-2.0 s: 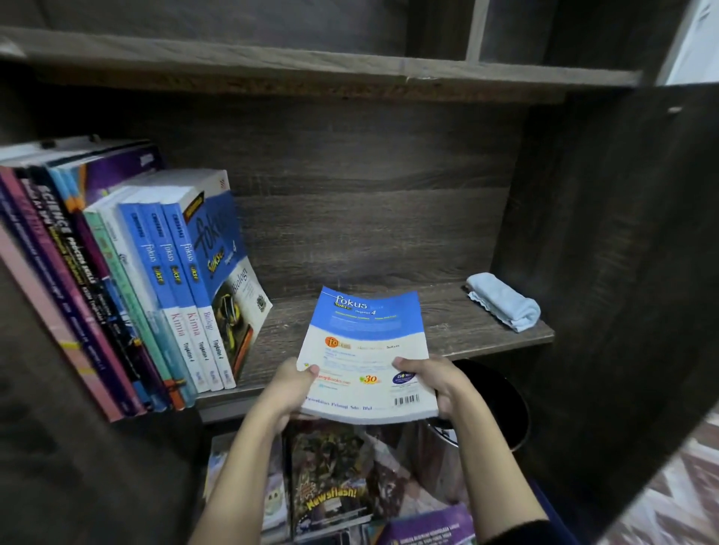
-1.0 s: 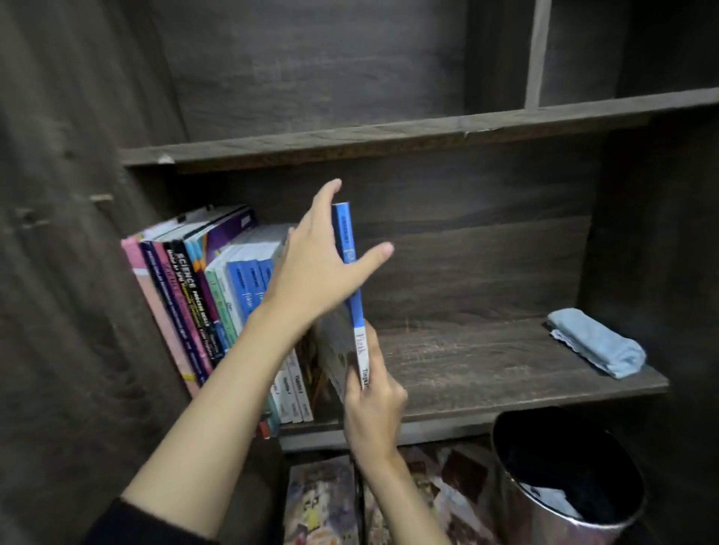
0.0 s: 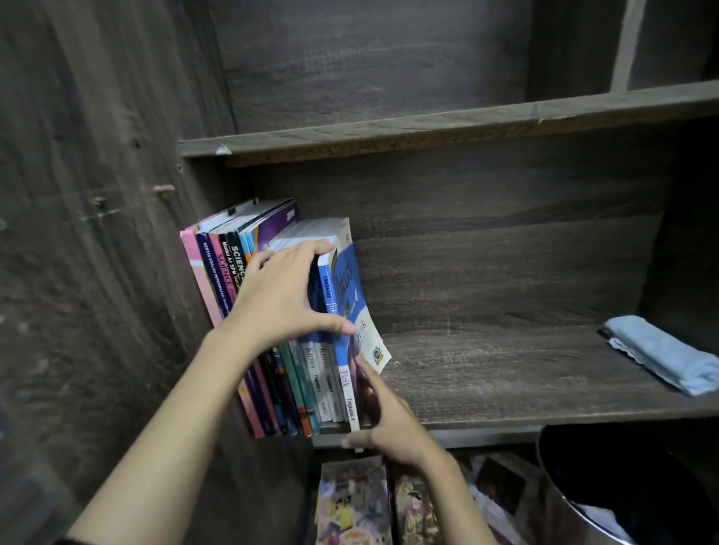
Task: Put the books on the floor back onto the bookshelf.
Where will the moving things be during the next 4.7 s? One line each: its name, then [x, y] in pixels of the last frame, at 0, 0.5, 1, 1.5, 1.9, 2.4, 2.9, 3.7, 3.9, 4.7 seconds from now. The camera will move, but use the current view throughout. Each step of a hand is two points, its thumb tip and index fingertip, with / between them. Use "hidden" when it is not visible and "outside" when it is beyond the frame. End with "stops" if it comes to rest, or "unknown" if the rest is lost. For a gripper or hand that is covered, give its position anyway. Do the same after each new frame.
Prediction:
blue and white Fokus physics book: [351, 320] [348, 323] [346, 330] [345, 333] [347, 334] [371, 322] stops
black Hot Tips book: hidden hidden hidden hidden outside outside outside outside outside [510, 464]
orange Matematik book: hidden hidden hidden hidden hidden hidden hidden outside outside [552, 353]
left hand: [362, 328]/[333, 237] [355, 307]/[332, 234] [347, 301]/[329, 232] [346, 295]/[326, 228] [346, 347]/[332, 293] outside outside outside outside [375, 352]/[330, 346]
right hand: [336, 445]/[352, 349] [338, 413]/[363, 360] [343, 422]/[358, 366] [349, 415]/[365, 371] [366, 405]/[372, 373] outside outside outside outside [562, 456]/[573, 422]

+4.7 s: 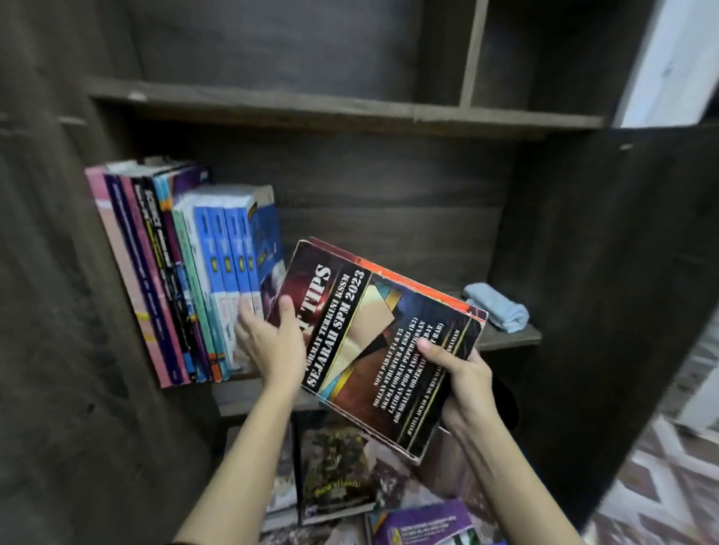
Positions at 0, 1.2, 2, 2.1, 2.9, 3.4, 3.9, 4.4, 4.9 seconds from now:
black Hot Tips book: [376, 346] [378, 324] [380, 311] [378, 303] hidden hidden hidden hidden hidden
orange Matematik book: [416, 287] [389, 388] [381, 365] [379, 359] [406, 290] [412, 321] [418, 328] [407, 328] [405, 331]
pale green Ekonomi Malaysia book: hidden hidden hidden hidden [484, 263] [481, 340] [485, 357] [461, 344] [437, 331]
left hand: [284, 293]/[243, 292] [355, 348]/[346, 357] [354, 323]/[349, 327] [359, 311]/[352, 316] [367, 318]/[390, 334] [379, 340]/[392, 332] [394, 352]/[393, 346] [383, 342]/[379, 352] [366, 349]/[363, 354]
right hand: [414, 350]/[425, 332] [436, 331]/[478, 334] [399, 358]/[386, 326] [406, 349]/[388, 324] [429, 289]/[443, 293] [425, 335]/[435, 344] [432, 333]/[478, 379] [424, 331]/[462, 321] [430, 335]/[446, 326]

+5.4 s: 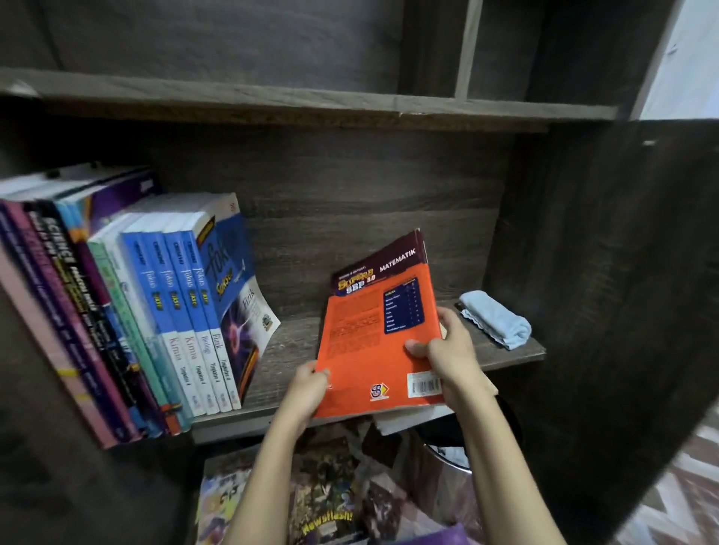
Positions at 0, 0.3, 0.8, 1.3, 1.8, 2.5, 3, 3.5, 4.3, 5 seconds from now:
orange Matematik book: [379, 331] [336, 288] [237, 291] [228, 304] [224, 298] [232, 302] [211, 335] stops
pale green Ekonomi Malaysia book: [485, 384] [485, 384] [485, 384] [485, 384] [485, 384] [485, 384] [403, 357] [401, 355] [382, 335] [281, 279]
left hand: [324, 377]/[340, 373] [287, 258]/[282, 236] [254, 243]/[232, 184] [225, 270]/[216, 215] [223, 270]/[208, 218] [220, 264]/[216, 215] [351, 349]/[343, 354] [374, 378]/[361, 388] [326, 376]/[343, 365] [313, 217]/[270, 147]
right hand: [409, 346]/[422, 308] [351, 318]/[372, 273] [257, 353]/[259, 310] [235, 431]/[239, 349] [244, 404]/[253, 353] [270, 387]/[258, 352] [409, 345]/[432, 337] [411, 357]/[456, 337] [414, 337]/[420, 309] [289, 333]/[300, 284]

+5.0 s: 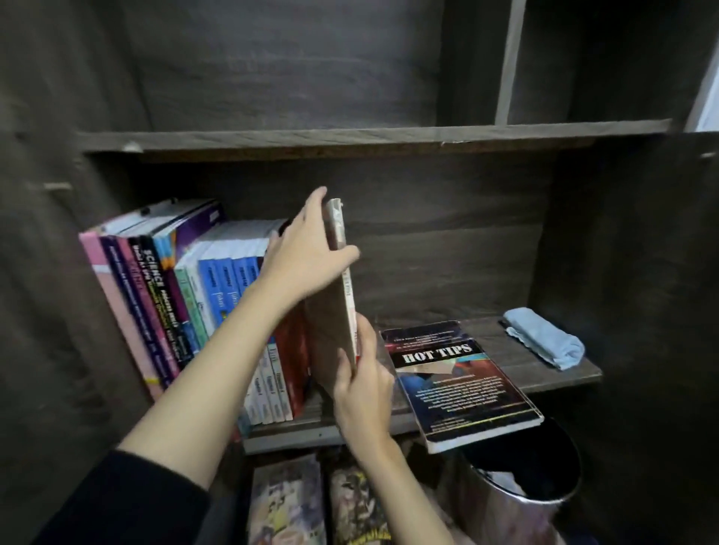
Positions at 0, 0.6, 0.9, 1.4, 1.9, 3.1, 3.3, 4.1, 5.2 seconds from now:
black Hot Tips book: [455, 380] [455, 380] [455, 380] [455, 380] [455, 380] [440, 377] [444, 378] [442, 394] [354, 307]
pale green Ekonomi Malaysia book: [335, 301] [285, 319] [286, 326] [284, 320] [289, 316] [284, 378] stops
left hand: [361, 243]/[323, 181] [303, 311]/[280, 241] [302, 321]/[280, 242] [290, 308]/[278, 233] [291, 296]/[275, 229] [381, 370]/[376, 374] [406, 395]/[394, 418] [408, 407]/[411, 422] [361, 245]/[317, 195]
right hand: [339, 351]/[350, 304] [282, 388]/[291, 341] [293, 438]/[302, 365] [296, 416]/[302, 367] [298, 405]/[309, 401] [459, 368]/[467, 364] [481, 380]/[511, 379] [469, 420]/[470, 419] [363, 357]/[373, 326]

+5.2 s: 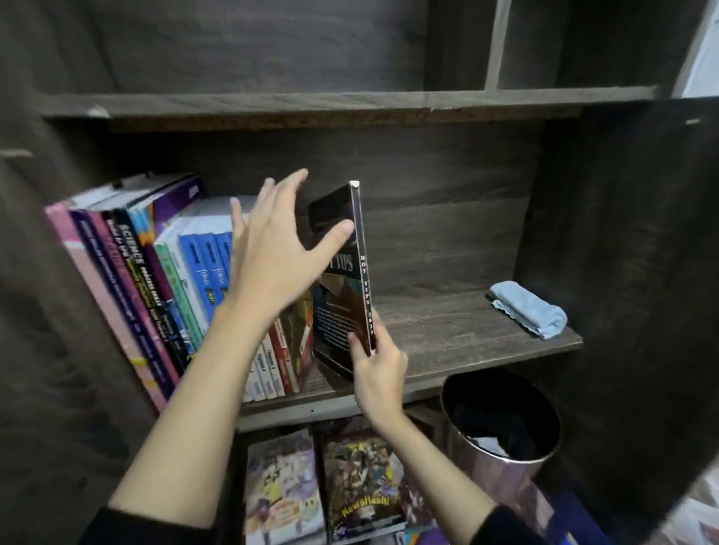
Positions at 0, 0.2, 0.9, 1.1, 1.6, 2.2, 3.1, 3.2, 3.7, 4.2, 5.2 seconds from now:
black Hot Tips book: [343, 281] [310, 285] [292, 305] [291, 298] [294, 297] [294, 295] [294, 289] stops
stack of notebooks with purple cover: [425, 538] [425, 538] [425, 538] [425, 538] [425, 538] [425, 538] [425, 538] [425, 538] [425, 538] outside outside
left hand: [349, 216]/[301, 163] [330, 249]/[276, 170] [302, 303]/[274, 218] [293, 301]/[268, 217] [287, 293]/[265, 219] [286, 286]/[263, 222] [276, 285]/[259, 225] [276, 284]/[261, 222] [407, 328]/[389, 279] [462, 523]/[453, 531] outside
right hand: [353, 331]/[362, 300] [318, 344]/[330, 296] [292, 416]/[294, 330] [294, 408]/[303, 358] [297, 403]/[306, 363] [302, 381]/[305, 350] [304, 387]/[306, 362] [317, 388]/[315, 366] [489, 422]/[480, 410] outside outside

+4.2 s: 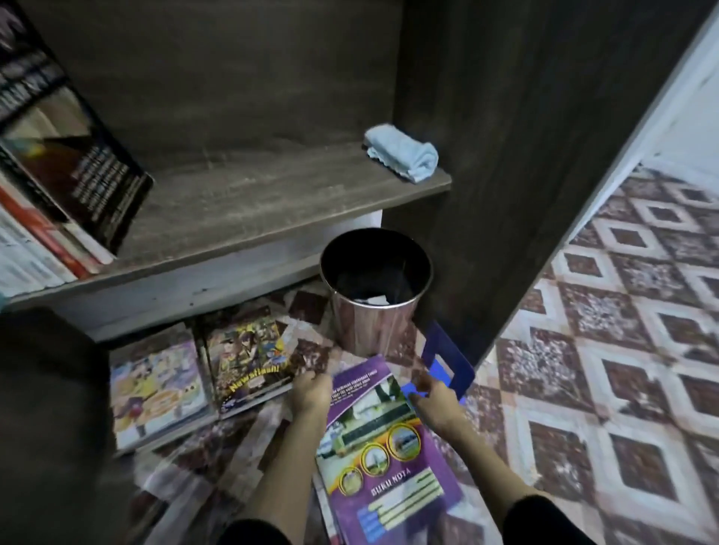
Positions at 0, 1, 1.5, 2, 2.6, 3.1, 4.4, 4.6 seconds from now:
stack of notebooks with purple cover: [376, 452] [366, 457] [376, 467] [371, 466] [323, 406] [290, 292] [243, 213] [255, 216]
left hand: [338, 372]/[334, 380] [330, 463]/[333, 467] [351, 437]/[337, 453] [346, 446]/[331, 447] [300, 377]/[296, 369] [244, 247]/[253, 240] [196, 206]/[183, 267] [183, 205]/[226, 255]
right hand: [410, 394]/[414, 389] [381, 437]/[418, 441] [389, 450]/[415, 468] [381, 461]/[394, 471] [354, 402]/[347, 426] [344, 293]/[347, 297] [231, 244]/[281, 184] [261, 337]/[260, 234]

